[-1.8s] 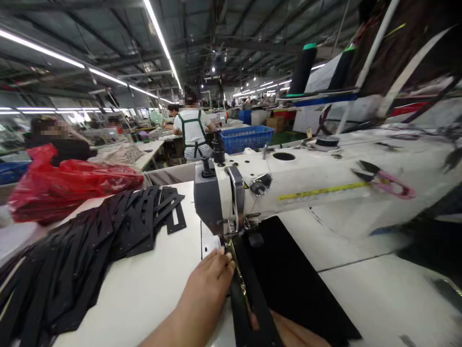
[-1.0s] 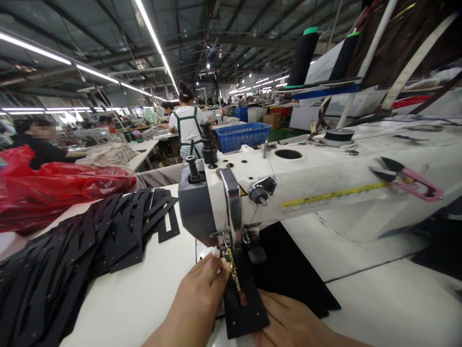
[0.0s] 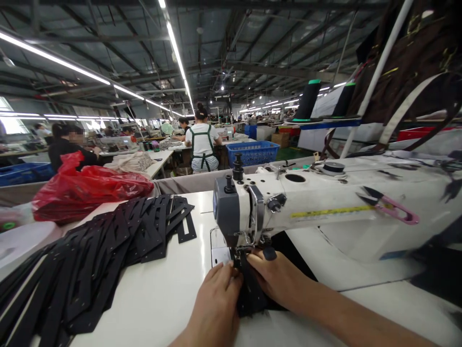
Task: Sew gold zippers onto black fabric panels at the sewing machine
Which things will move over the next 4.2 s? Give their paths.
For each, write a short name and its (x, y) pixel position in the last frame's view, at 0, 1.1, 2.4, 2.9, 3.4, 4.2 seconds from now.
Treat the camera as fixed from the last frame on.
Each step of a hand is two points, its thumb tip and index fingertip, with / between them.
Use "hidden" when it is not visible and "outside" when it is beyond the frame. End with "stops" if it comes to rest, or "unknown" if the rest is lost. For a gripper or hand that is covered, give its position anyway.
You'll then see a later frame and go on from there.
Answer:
black fabric panel with gold zipper: (258, 287) (260, 290) (282, 253) (281, 248) (282, 245) (282, 244)
left hand: (231, 298)/(248, 279) (237, 296)/(252, 280) (240, 271)/(248, 272) (239, 279)/(246, 276) (238, 271)/(242, 269) (235, 264)/(240, 267)
right hand: (253, 268)/(248, 275) (254, 250)/(253, 260) (256, 285)/(250, 290) (260, 280)/(253, 284) unknown

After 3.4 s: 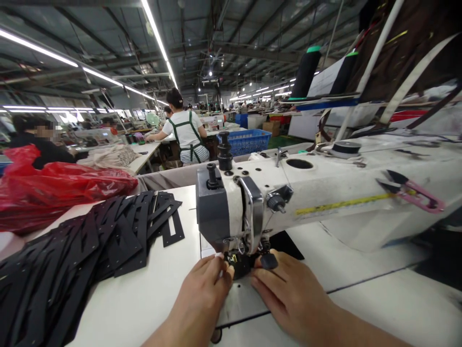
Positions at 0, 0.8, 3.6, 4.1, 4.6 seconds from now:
black fabric panel with gold zipper: (280, 243) (281, 243) (278, 271) (281, 264) (294, 292)
left hand: (231, 278)/(236, 274) (227, 270)/(233, 272) outside/(357, 334) outside/(366, 328) (234, 285)/(240, 271)

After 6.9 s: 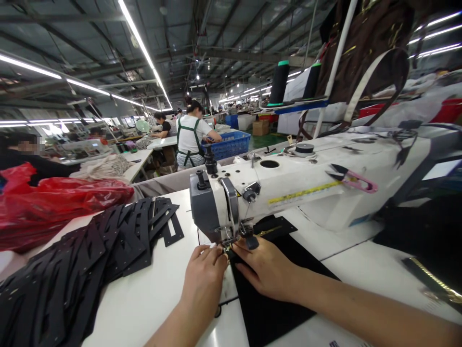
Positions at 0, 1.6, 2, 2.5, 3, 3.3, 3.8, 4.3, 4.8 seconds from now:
black fabric panel with gold zipper: (282, 247) (264, 319) (264, 307) (263, 298) (274, 299) (268, 293) (272, 292) (268, 280) (258, 294)
left hand: (225, 257)/(229, 261) outside/(256, 303) (241, 279)/(240, 270) (237, 265)/(239, 268) (232, 306)/(242, 309) (224, 295)/(239, 287) (230, 282)/(239, 281) (225, 279)/(232, 285) (225, 276)/(236, 266)
right hand: (240, 264)/(229, 252) (294, 313)/(274, 299) (270, 268)/(266, 268) (274, 265)/(265, 259) (261, 239)/(256, 231) (267, 227)/(260, 227) (273, 223)/(272, 231) (267, 231)/(268, 233) (249, 268)/(232, 255)

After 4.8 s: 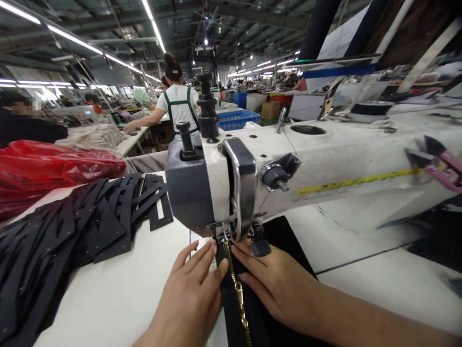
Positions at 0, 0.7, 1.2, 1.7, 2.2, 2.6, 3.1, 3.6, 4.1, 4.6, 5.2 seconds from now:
black fabric panel with gold zipper: (256, 307) (257, 308) (259, 336) (275, 321) outside (251, 316) (243, 293) (246, 283) (245, 276) (243, 274) (274, 241)
left hand: (216, 277)/(231, 264) (212, 277)/(228, 263) (217, 294)/(235, 281) outside/(240, 307) (240, 332)/(244, 300) (233, 310)/(236, 293) (224, 271)/(227, 264) (220, 278)/(226, 272) (221, 276)/(226, 277) (219, 272)/(224, 269) (217, 275)/(223, 266)
right hand: (247, 271)/(226, 252) (245, 270)/(227, 250) (251, 301)/(251, 308) outside (255, 308)/(233, 272) (247, 293)/(231, 258) (235, 258)/(223, 246) (231, 251)/(224, 247) (231, 248)/(222, 240) (229, 244)/(223, 243) (233, 291)/(224, 265)

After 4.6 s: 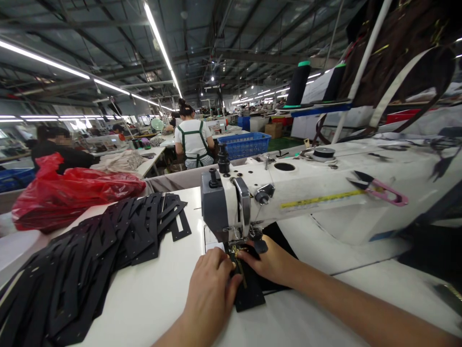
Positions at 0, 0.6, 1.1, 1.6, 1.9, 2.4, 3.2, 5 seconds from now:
black fabric panel with gold zipper: (253, 277) (275, 247) (268, 259) (273, 248) (272, 246) (274, 243) (274, 238) (283, 260)
left hand: (233, 274)/(236, 272) (231, 275)/(236, 268) (234, 288)/(245, 279) (231, 271)/(242, 264) (230, 276)/(239, 266) (232, 273)/(238, 273) (231, 258)/(234, 262) (223, 270)/(240, 279)
right hand: (240, 251)/(235, 250) (244, 287)/(236, 267) (255, 303)/(238, 285) (248, 282)/(232, 265) (250, 277)/(236, 263) (250, 267)/(238, 260) (243, 251)/(234, 253) unknown

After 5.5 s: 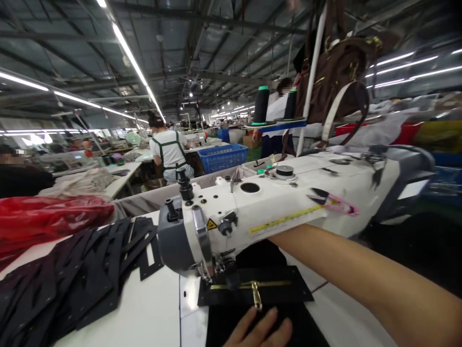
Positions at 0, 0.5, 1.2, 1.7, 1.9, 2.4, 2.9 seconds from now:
black fabric panel with gold zipper: (256, 302) (251, 312) (274, 295) (274, 284) (273, 282) (269, 281) (267, 280)

